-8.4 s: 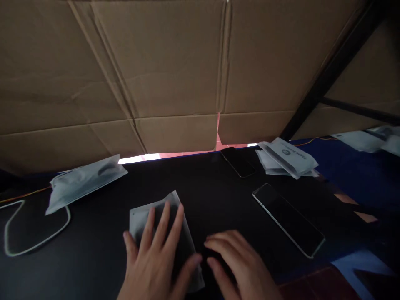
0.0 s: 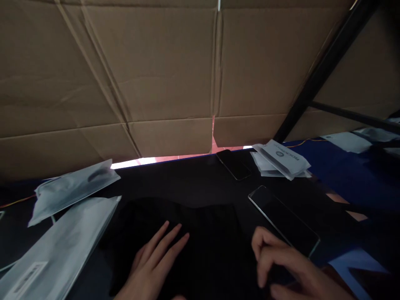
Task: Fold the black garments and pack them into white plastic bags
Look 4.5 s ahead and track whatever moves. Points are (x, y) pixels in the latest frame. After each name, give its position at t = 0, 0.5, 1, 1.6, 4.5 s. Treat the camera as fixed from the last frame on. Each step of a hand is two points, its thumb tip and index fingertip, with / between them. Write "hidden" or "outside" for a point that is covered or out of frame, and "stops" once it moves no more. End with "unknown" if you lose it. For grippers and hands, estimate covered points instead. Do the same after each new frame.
black garment: (184, 250) (193, 242) (191, 239) (189, 246) (196, 250)
left hand: (184, 295)/(186, 238) (169, 230)/(168, 204) (177, 249)/(166, 209) (167, 217)/(151, 192) (165, 239)/(170, 237)
right hand: (267, 270)/(262, 277) (246, 185)/(238, 189) (209, 231)/(209, 200) (219, 194)/(216, 185) (241, 235)/(232, 218)

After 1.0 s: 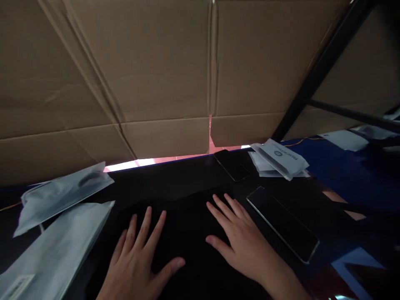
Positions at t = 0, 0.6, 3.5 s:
black garment: (188, 246) (186, 254) (192, 260)
left hand: (174, 256)/(162, 215) (163, 222)/(146, 196) (159, 250)/(164, 248)
right hand: (207, 236)/(206, 203) (217, 197)/(213, 188) (239, 240)/(230, 222)

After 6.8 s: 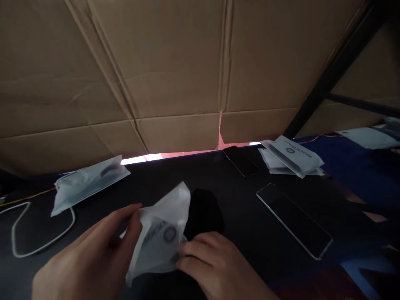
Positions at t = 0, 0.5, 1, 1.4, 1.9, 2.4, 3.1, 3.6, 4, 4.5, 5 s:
frosted white zip bag: (159, 233) (149, 231) (160, 232) (173, 233) (160, 246) (172, 249) (170, 248) (181, 248) (183, 247) (184, 256) (184, 247)
black garment: (201, 225) (199, 238) (200, 236) (207, 236) (196, 240) (191, 249) (187, 254) (184, 252) (184, 251) (184, 258) (183, 251)
right hand: (184, 271)/(176, 265) (221, 256)/(196, 238) (190, 255)/(181, 251) (179, 251)/(176, 229) (161, 268)/(150, 245) outside/(168, 266) (187, 290)/(186, 245) (169, 265)/(160, 240) (190, 275)/(185, 279) (218, 215)/(208, 216) (209, 261)/(206, 255)

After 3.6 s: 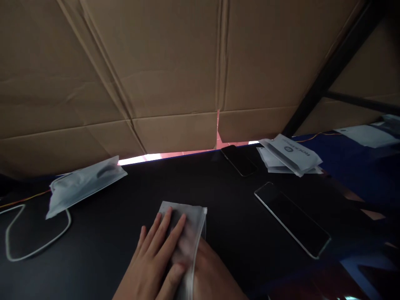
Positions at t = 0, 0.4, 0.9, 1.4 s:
frosted white zip bag: (178, 250) (181, 248) (181, 257) (180, 249)
left hand: (176, 263)/(183, 223) (175, 255)/(182, 222) (195, 206)/(197, 205) (197, 197)/(196, 210)
right hand: (166, 267)/(157, 242) (188, 276)/(182, 281) (216, 216)/(206, 216) (207, 262)/(204, 257)

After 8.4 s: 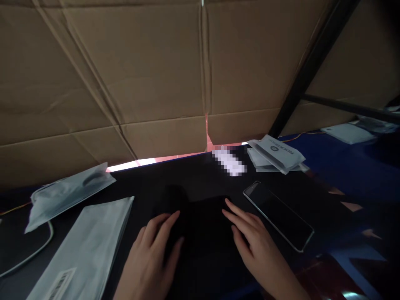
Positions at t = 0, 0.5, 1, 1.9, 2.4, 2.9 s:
black garment: (197, 246) (185, 247) (183, 248) (184, 245) (180, 243) (190, 244)
right hand: (236, 228)/(220, 210) (241, 229)/(228, 229) (252, 232)/(237, 224) (217, 205)/(218, 186) (213, 237)/(208, 209) (221, 187)/(213, 178)

